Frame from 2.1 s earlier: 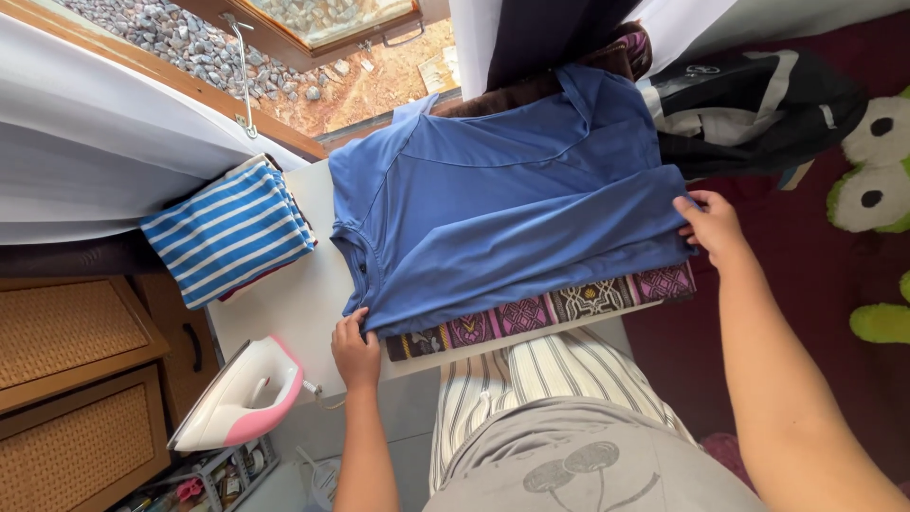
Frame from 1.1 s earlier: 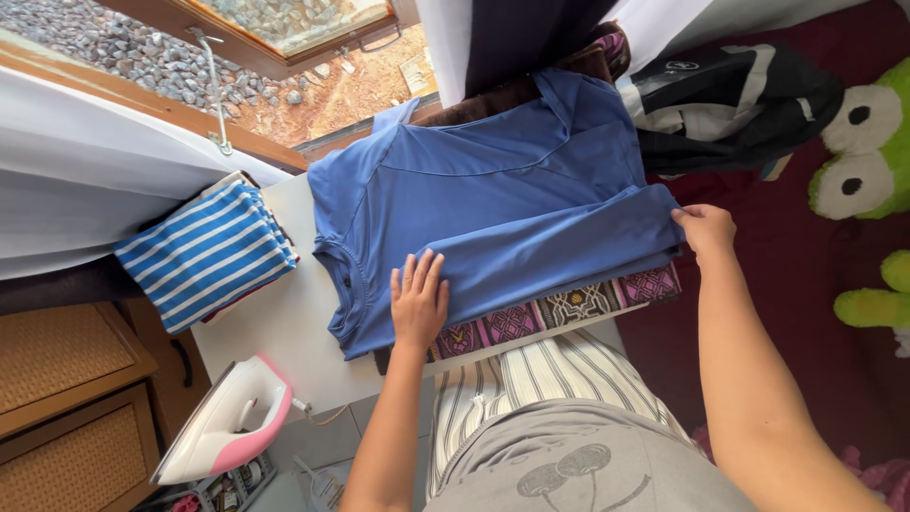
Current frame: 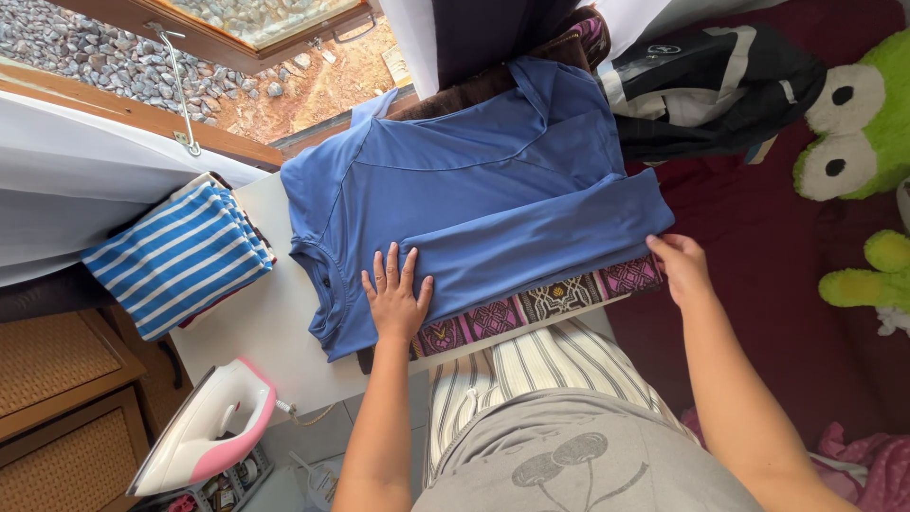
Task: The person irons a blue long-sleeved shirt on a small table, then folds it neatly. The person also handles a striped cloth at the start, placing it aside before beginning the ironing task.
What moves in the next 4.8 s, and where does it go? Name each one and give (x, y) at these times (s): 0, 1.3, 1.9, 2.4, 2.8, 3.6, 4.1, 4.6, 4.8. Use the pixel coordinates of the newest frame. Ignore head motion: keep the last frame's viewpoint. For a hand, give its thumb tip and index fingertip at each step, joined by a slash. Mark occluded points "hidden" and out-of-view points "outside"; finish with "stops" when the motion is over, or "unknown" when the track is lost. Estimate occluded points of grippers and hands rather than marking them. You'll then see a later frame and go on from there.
blue long-sleeved shirt: (472, 213) (470, 217) (473, 216) (486, 228) (467, 232) (467, 232) (471, 226) stops
left hand: (429, 279)/(412, 251) (347, 347)/(316, 360) (316, 340)/(310, 345) (338, 370)/(330, 374) (357, 323)/(333, 312) (361, 227)/(337, 213) (333, 219)/(297, 209) (324, 206)/(292, 201) (299, 196)/(286, 197)
right hand: (654, 236)/(657, 236) (649, 223)/(639, 229) (666, 216)/(676, 211) (692, 235)/(698, 231) (639, 223)/(652, 195) (564, 134)/(578, 117) (585, 81)/(587, 59) (534, 117)/(533, 91) (542, 107)/(542, 99)

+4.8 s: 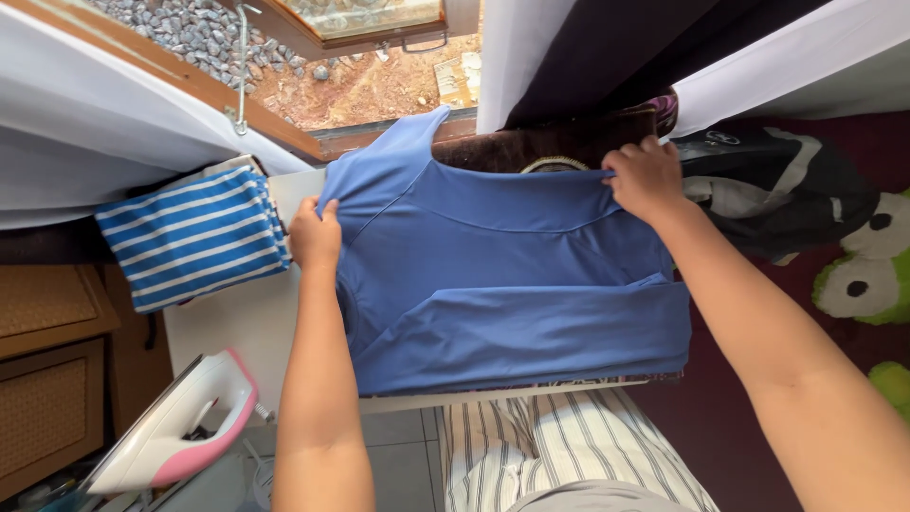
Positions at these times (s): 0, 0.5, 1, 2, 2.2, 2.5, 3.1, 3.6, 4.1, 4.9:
blue long-sleeved shirt: (505, 273) (492, 306) (489, 311) (490, 321) (497, 320) (502, 326) (504, 343) (474, 353) (503, 334) (506, 336)
left hand: (335, 202)/(320, 200) (329, 299)/(327, 288) (342, 299)/(333, 306) (301, 342)/(304, 335) (341, 388)/(346, 381) (337, 385)/(343, 378) (386, 394)/(383, 383) (380, 402)/(379, 388) (369, 399)/(366, 345) (349, 311)/(343, 300)
right hand: (608, 177)/(610, 168) (646, 278)/(652, 272) (626, 307)/(629, 301) (654, 322)/(651, 310) (656, 332)/(654, 319) (677, 324)/(671, 312) (439, 297)/(440, 289) (455, 273)/(415, 252) (591, 330)/(591, 307) (617, 336)/(606, 305)

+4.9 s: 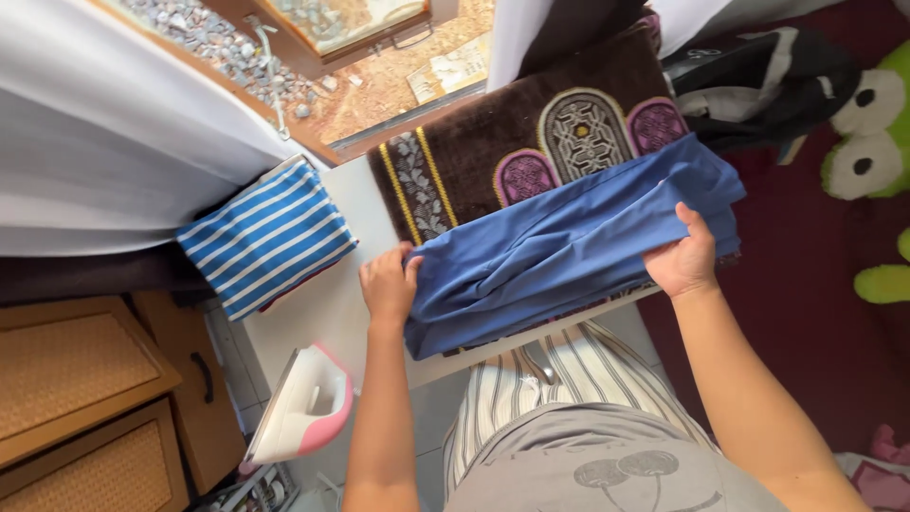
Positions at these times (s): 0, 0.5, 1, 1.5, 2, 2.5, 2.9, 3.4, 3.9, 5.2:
blue long-sleeved shirt: (569, 249) (565, 235) (575, 236) (575, 241) (573, 234) (590, 222) (579, 236) (567, 242) (569, 250) (554, 255)
left hand: (415, 258)/(407, 251) (498, 306)/(487, 275) (463, 294)/(465, 288) (442, 288)/(446, 267) (467, 246)/(454, 221) (593, 264)/(593, 257) (585, 289)/(582, 264) (558, 286)/(539, 254) (388, 260)/(364, 266) (400, 266)/(397, 261)
right hand: (682, 204)/(662, 186) (692, 234)/(683, 202) (736, 239)/(731, 219) (838, 214)/(849, 193) (736, 170)/(745, 156) (778, 143)/(780, 128) (753, 178)/(757, 169) (736, 183)/(707, 202) (732, 186)/(708, 200) (426, 346)/(413, 286)

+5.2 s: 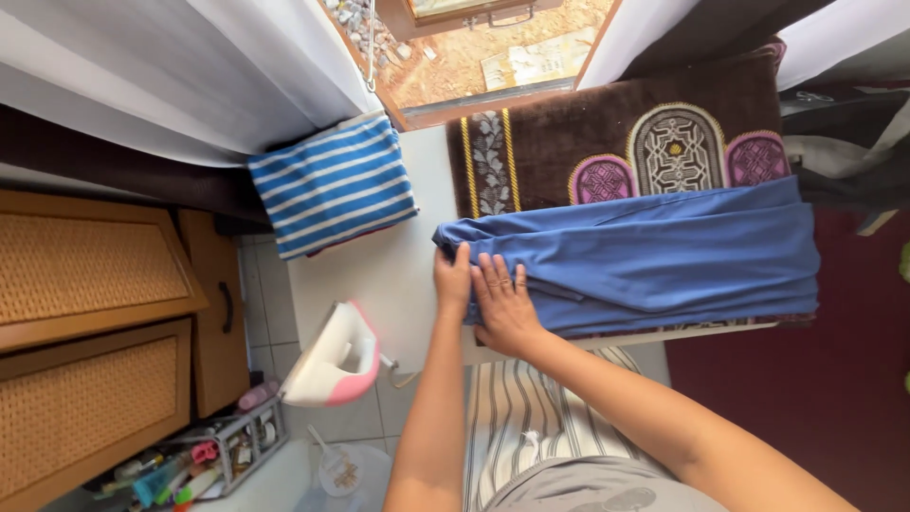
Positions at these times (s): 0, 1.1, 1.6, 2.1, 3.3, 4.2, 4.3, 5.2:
blue long-sleeved shirt: (626, 263) (585, 248) (714, 228) (706, 223) (686, 227) stops
left hand: (461, 245)/(456, 240) (389, 244)/(388, 217) (651, 203)/(641, 166) (686, 184)/(678, 162) (591, 302)/(593, 288) (608, 303)/(602, 293) (616, 302)/(604, 291) (607, 226)/(575, 204)
right hand: (475, 329)/(477, 266) (431, 302)/(410, 264) (605, 281)/(617, 247) (749, 256)/(747, 248) (775, 255)/(778, 250) (792, 225)/(803, 232) (793, 233)/(802, 241) (728, 263)/(747, 226)

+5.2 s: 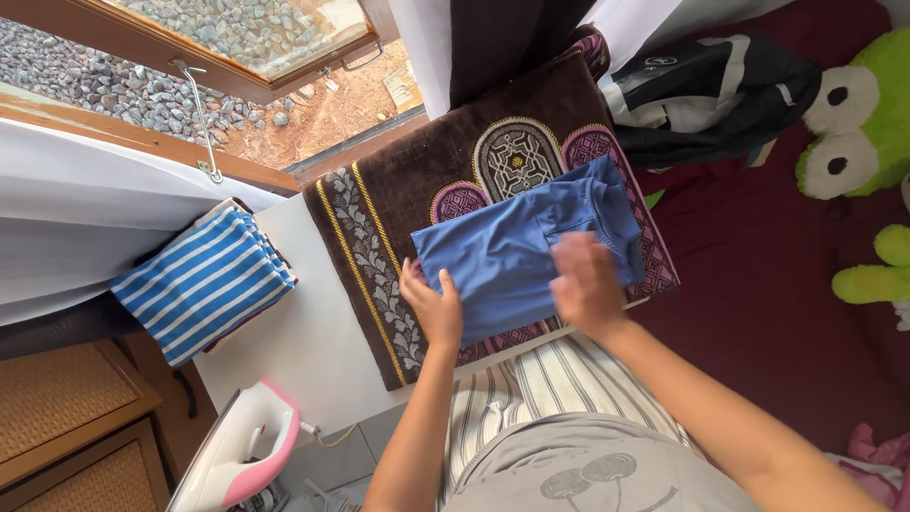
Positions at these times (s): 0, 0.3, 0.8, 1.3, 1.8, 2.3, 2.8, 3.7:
blue long-sleeved shirt: (526, 253) (530, 254) (499, 268) (531, 252) (535, 253) (525, 249) (503, 251) (491, 243)
left hand: (451, 273)/(420, 258) (457, 287)/(455, 281) (443, 296)/(434, 287) (510, 215)/(482, 181) (496, 213)/(481, 205) (487, 233)/(478, 224) (454, 265)/(422, 259) (449, 263)/(427, 267)
right hand: (559, 284)/(559, 250) (476, 357)/(469, 290) (487, 350)/(485, 310) (563, 276)/(564, 268) (541, 280)/(543, 284) (550, 267)/(559, 245) (545, 234)/(569, 211) (515, 248)/(521, 233)

